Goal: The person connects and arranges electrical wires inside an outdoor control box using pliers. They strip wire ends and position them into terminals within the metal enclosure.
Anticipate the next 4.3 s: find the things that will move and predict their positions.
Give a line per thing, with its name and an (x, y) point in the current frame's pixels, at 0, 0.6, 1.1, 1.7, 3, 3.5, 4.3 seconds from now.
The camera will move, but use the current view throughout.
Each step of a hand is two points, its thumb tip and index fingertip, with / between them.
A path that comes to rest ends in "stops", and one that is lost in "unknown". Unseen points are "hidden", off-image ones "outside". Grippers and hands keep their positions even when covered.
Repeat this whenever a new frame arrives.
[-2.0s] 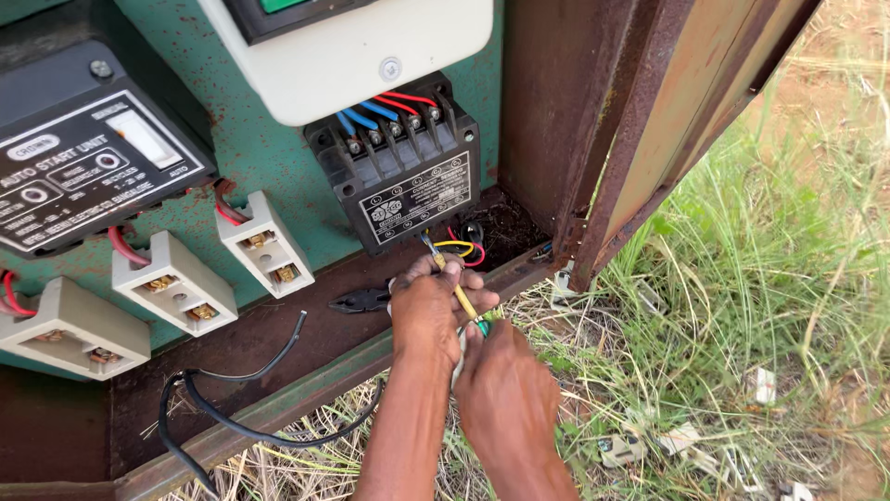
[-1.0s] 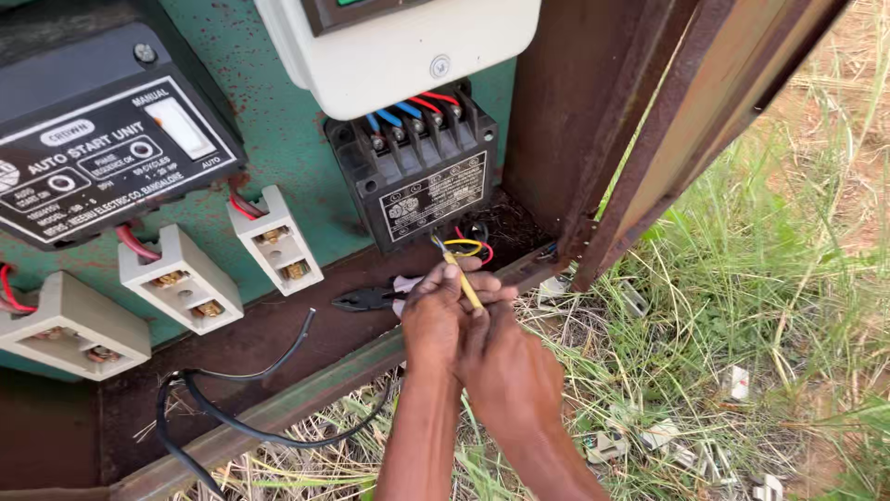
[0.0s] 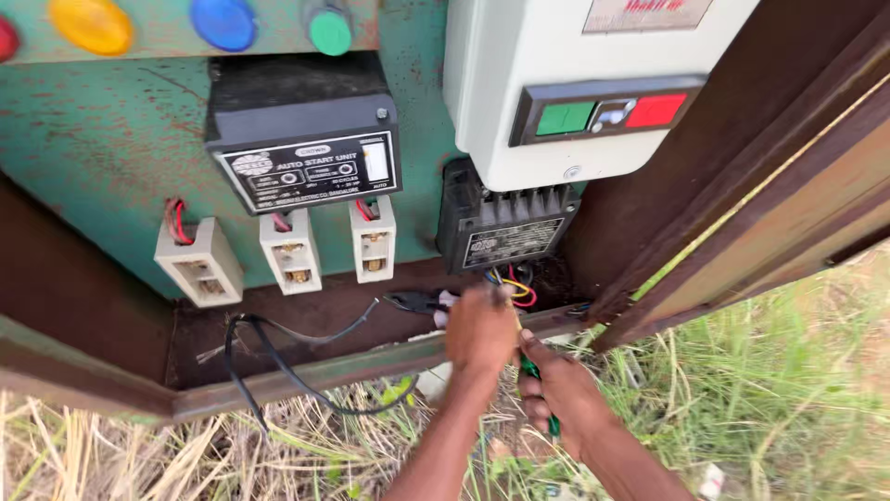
screwdriver with green handle and yellow shaft: (528, 365) (591, 429) (594, 431) (582, 406) (552, 286) (553, 266) (553, 266)
pliers with pink handles: (439, 305) (486, 295) (465, 286) (494, 335) outside (483, 489) outside
left hand: (506, 292)/(500, 311) (466, 294)/(471, 295) (447, 297)/(443, 284) (511, 381)/(487, 334) outside outside/(548, 471) (394, 448)/(395, 398)
right hand: (528, 338)/(520, 366) (587, 439)/(600, 464) (592, 451)/(602, 470) (612, 437)/(593, 421) (534, 335)/(579, 294) (537, 491)/(517, 473) outside

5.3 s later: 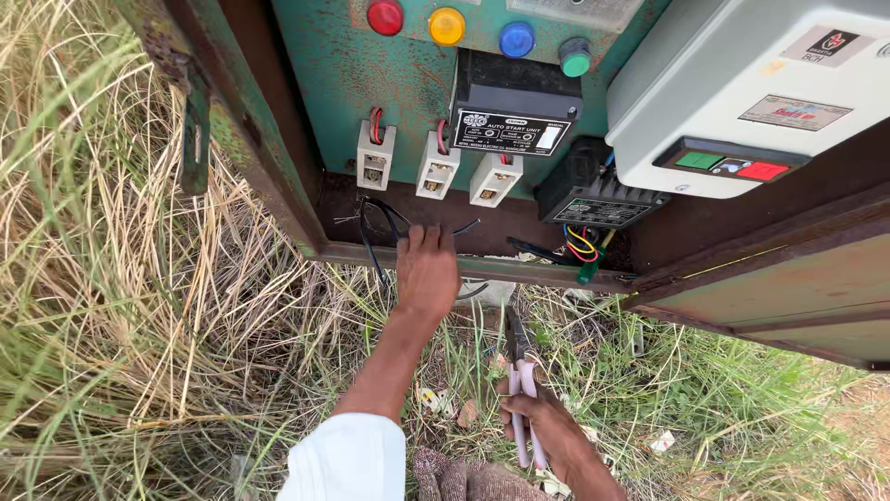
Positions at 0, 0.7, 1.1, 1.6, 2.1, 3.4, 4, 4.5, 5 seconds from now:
pliers with pink handles: (521, 380) (506, 384) (484, 379) (486, 374) (476, 334) (520, 363) (509, 359) (533, 346) (523, 353)
long black wire: (396, 237) (392, 239) (384, 253) (380, 253) (383, 253) (393, 254) (394, 256) (384, 252) (385, 248)
left hand: (446, 260)/(445, 232) (426, 237)/(433, 227) (397, 233)/(405, 231) (387, 230)/(394, 227) (388, 229)/(394, 224) (430, 315)/(434, 292) (435, 309)/(442, 298) (399, 351)/(415, 342) (379, 333)/(370, 309)
right hand: (508, 402)/(499, 395) (495, 410)/(488, 397) (475, 406)/(465, 398) (477, 396)/(466, 391) (466, 373)/(458, 347) (505, 396)/(499, 373) (493, 396)/(491, 367) (526, 379)/(534, 355) (510, 382)/(518, 356)

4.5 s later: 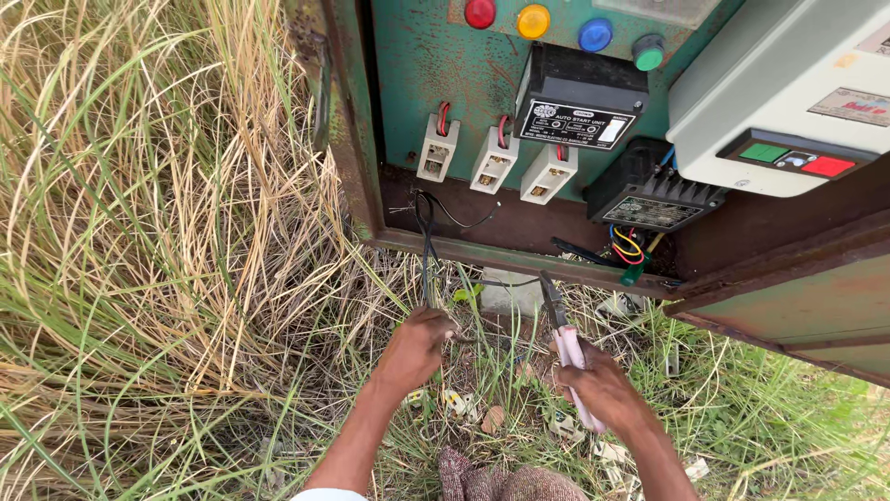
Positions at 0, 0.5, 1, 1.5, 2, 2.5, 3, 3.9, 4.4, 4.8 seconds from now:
pliers with pink handles: (567, 348) (556, 355) (569, 368) (562, 376) (557, 357) (560, 325) (565, 355) (577, 348) (552, 316) (537, 303)
long black wire: (428, 244) (427, 240) (427, 240) (427, 240) (427, 240) (440, 235) (428, 220) (429, 224) (443, 235) (446, 238)
left hand: (435, 342)/(451, 334) (414, 324)/(407, 300) (403, 313)/(403, 304) (389, 288)/(383, 278) (400, 318)/(406, 284) (487, 250)/(483, 224) (448, 231)/(453, 217) (442, 238)/(449, 218) (478, 268)/(478, 258) (481, 268)/(480, 259)
right hand: (560, 380)/(567, 358) (542, 382)/(550, 358) (557, 397)/(564, 376) (553, 407)/(558, 396) (546, 387)/(549, 374) (551, 349)/(549, 338) (560, 385)/(555, 377) (570, 378)/(565, 357) (552, 355)/(561, 307) (535, 327)/(549, 289)

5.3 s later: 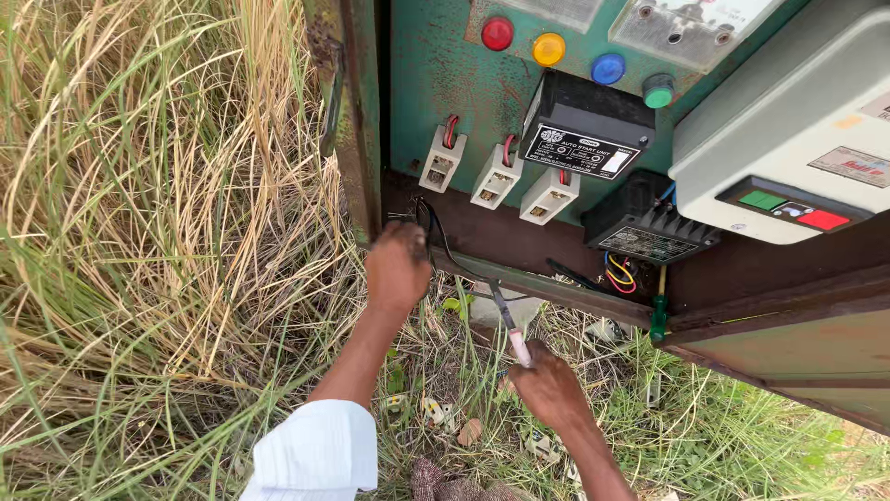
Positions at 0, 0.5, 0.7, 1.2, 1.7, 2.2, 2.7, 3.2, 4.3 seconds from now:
pliers with pink handles: (517, 344) (510, 351) (511, 354) (501, 312) (533, 364) (589, 406) (602, 401) (673, 467) (605, 382)
long black wire: (445, 249) (447, 249) (449, 245) (439, 227) (434, 236) (478, 272) (474, 254) (495, 275) (452, 285)
left hand: (425, 253)/(430, 239) (433, 235)/(414, 227) (429, 237)/(414, 233) (420, 239)/(409, 231) (422, 236)/(412, 225) (459, 306)/(496, 261) (486, 299)/(514, 280) (540, 350)/(558, 346) (531, 348)/(539, 341)
right hand: (527, 379)/(526, 381) (506, 391)/(514, 384) (505, 385)/(519, 360) (501, 358)/(505, 347) (527, 412)/(512, 370) (612, 457)/(596, 404) (620, 452)/(612, 415) (680, 475)/(664, 452) (588, 437)/(580, 387)

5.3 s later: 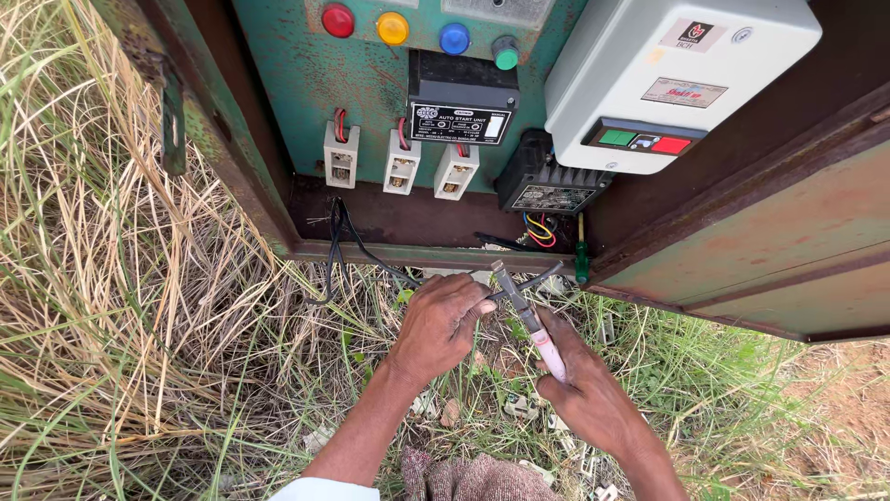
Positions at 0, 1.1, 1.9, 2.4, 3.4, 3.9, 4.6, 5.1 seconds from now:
pliers with pink handles: (537, 333) (531, 348) (535, 348) (523, 340) (514, 340) (505, 337) (515, 335) (513, 338)
left hand: (483, 310)/(484, 302) (470, 314)/(476, 308) (469, 285)/(469, 277) stops
right hand: (544, 388)/(544, 309) (497, 362)/(499, 362) (524, 397)/(526, 363) (512, 372)/(535, 330) (510, 380)/(522, 354) (496, 376)/(505, 355) (509, 379)/(521, 335) (511, 383)/(522, 346)

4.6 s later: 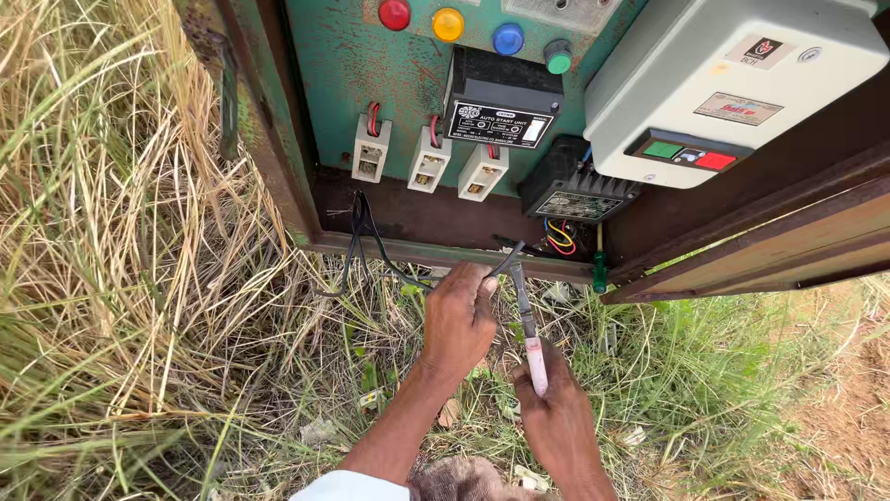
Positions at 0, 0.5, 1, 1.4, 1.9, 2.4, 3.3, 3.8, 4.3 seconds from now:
right hand: (524, 380)/(536, 337) (524, 385)/(535, 349) (519, 380)/(530, 353) (520, 382)/(524, 366) (519, 383)/(527, 361) (518, 387)/(526, 358) (520, 384)/(528, 365) (516, 385)/(525, 357) (512, 382)/(518, 359)

